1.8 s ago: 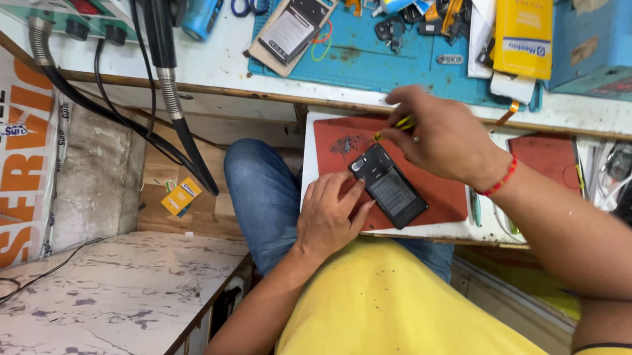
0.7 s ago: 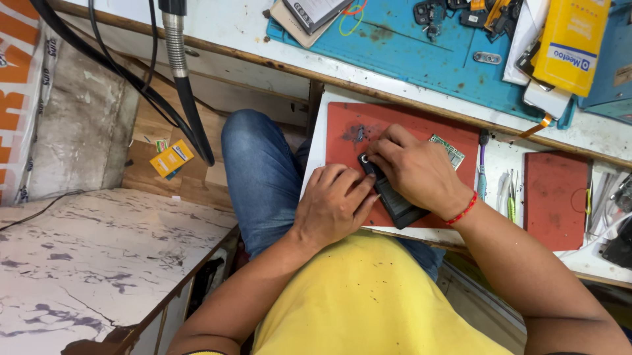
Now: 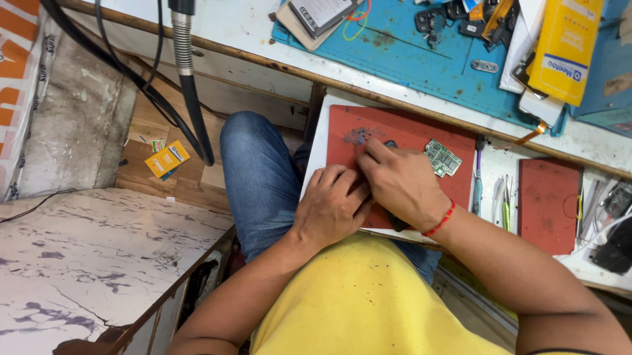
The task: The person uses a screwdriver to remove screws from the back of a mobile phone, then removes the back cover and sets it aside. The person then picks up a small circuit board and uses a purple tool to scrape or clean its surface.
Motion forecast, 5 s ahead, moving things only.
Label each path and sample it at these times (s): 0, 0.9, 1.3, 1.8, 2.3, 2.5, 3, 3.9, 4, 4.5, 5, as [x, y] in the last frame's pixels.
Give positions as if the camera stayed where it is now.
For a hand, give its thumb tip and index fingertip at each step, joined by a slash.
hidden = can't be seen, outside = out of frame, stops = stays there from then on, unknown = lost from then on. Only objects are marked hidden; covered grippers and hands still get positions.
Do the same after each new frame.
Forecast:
black mobile phone: [397, 221] [391, 185] [391, 185] [389, 188] [388, 189] [388, 190] [394, 190] [394, 195] [396, 190] [394, 191] [394, 185]
yellow and black screwdriver: hidden [422, 133] [441, 140] [408, 153] [406, 151] [404, 151] [386, 151] hidden hidden hidden hidden
left hand: [370, 202]/[369, 186] [370, 198]/[370, 179] [371, 197]/[367, 173] [367, 195]/[361, 170] [367, 196]/[361, 171] [368, 196]/[361, 171] [368, 193]/[364, 169] stops
right hand: [373, 170]/[366, 159] [432, 120]/[452, 122] [424, 139]/[469, 135] [393, 158]/[431, 147] [391, 158]/[426, 149] [388, 158]/[422, 149] [369, 153]/[394, 142] [375, 165]/[368, 147] [371, 156]/[374, 138] [371, 155]/[372, 135] [403, 133]/[399, 126]

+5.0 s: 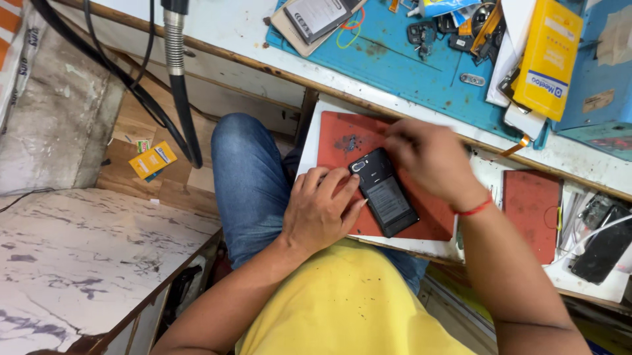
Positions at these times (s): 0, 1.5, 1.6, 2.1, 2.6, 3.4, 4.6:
yellow and black screwdriver: hidden hidden hidden hidden [447, 147] [408, 192] [399, 201]
right hand: [392, 141]/[388, 135] [379, 197]/[367, 188] [376, 195]/[366, 187] [399, 183]/[393, 166] [433, 155]/[470, 148] [393, 193]/[433, 193] [384, 199]/[421, 206]

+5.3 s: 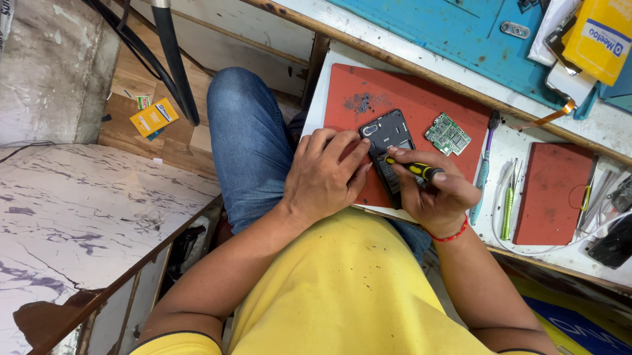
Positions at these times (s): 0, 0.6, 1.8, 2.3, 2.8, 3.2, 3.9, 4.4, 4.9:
yellow and black screwdriver: [415, 168] hidden [402, 157] [424, 141] hidden hidden hidden hidden hidden
right hand: [395, 167]/[436, 174] [392, 175]/[390, 152] [404, 164]/[413, 149] [417, 139]/[440, 109] [383, 114]/[387, 110] [386, 108]/[392, 108] [401, 118]/[403, 112] [399, 118]/[401, 112] [414, 118]/[414, 108]

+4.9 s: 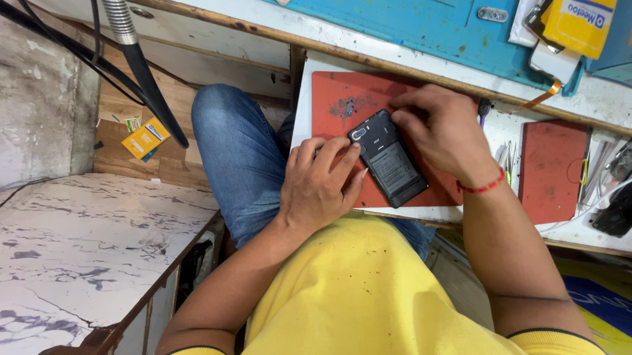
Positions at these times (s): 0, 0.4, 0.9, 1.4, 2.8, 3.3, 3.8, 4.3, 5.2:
yellow and black screwdriver: hidden [459, 96] [441, 102] [439, 102] [421, 101] [426, 93] hidden hidden hidden
right hand: [403, 111]/[402, 100] [454, 90]/[493, 80] [423, 104]/[473, 99] [420, 103]/[467, 98] [410, 106]/[425, 82] [408, 95]/[430, 70] [393, 94]/[392, 74] [367, 116]/[367, 111] [359, 116]/[360, 108]

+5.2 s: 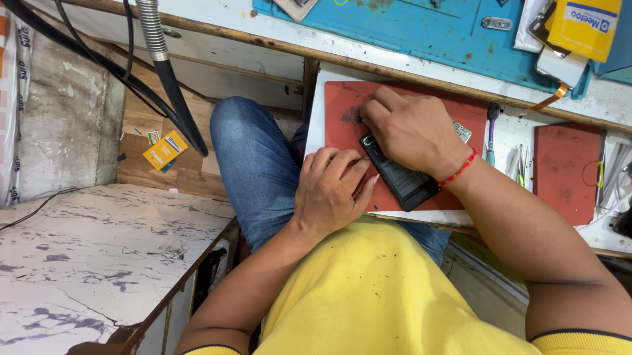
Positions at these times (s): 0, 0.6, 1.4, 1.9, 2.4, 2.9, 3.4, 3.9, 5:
black mobile phone: [399, 173] [394, 164] [389, 166] [387, 166] [390, 169] [369, 166] stops
yellow and black screwdriver: hidden [459, 180] [454, 185] [456, 185] [457, 185] [474, 161] [469, 156] [462, 159] [463, 164]
left hand: [374, 180]/[367, 163] [370, 186]/[366, 180] [403, 210]/[394, 202] [401, 210]/[396, 200] [402, 213]/[411, 173] [393, 198]/[388, 161] [393, 198]/[388, 160] [394, 200]/[386, 163] [398, 200]/[403, 152]
right hand: [370, 123]/[371, 116] [445, 178]/[449, 174] [436, 179]/[437, 173] [435, 179]/[434, 175] [441, 182]/[440, 170] [457, 173]/[500, 158] [440, 154]/[497, 157] [432, 157]/[486, 162] [437, 162]/[489, 172]

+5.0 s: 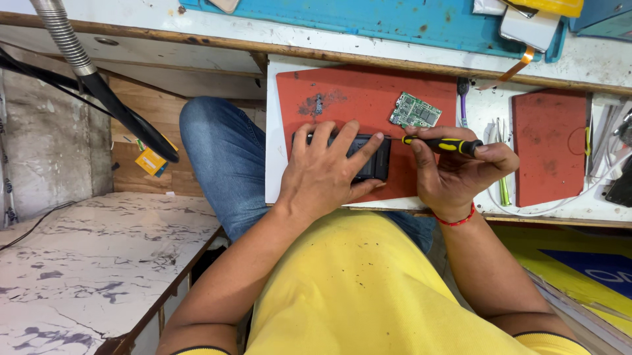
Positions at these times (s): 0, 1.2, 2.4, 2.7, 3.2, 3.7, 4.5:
yellow and black screwdriver: [440, 144] [439, 145] [400, 133] [425, 120] [411, 129] [421, 120] [413, 130]
left hand: [380, 187]/[379, 136] [380, 188]/[374, 135] [383, 182]/[370, 132] stops
right hand: [414, 144]/[467, 150] [412, 144]/[463, 151] [407, 144]/[417, 121] [410, 134]/[419, 112] [406, 143]/[412, 114] [402, 129]/[419, 110] [401, 137]/[415, 115]

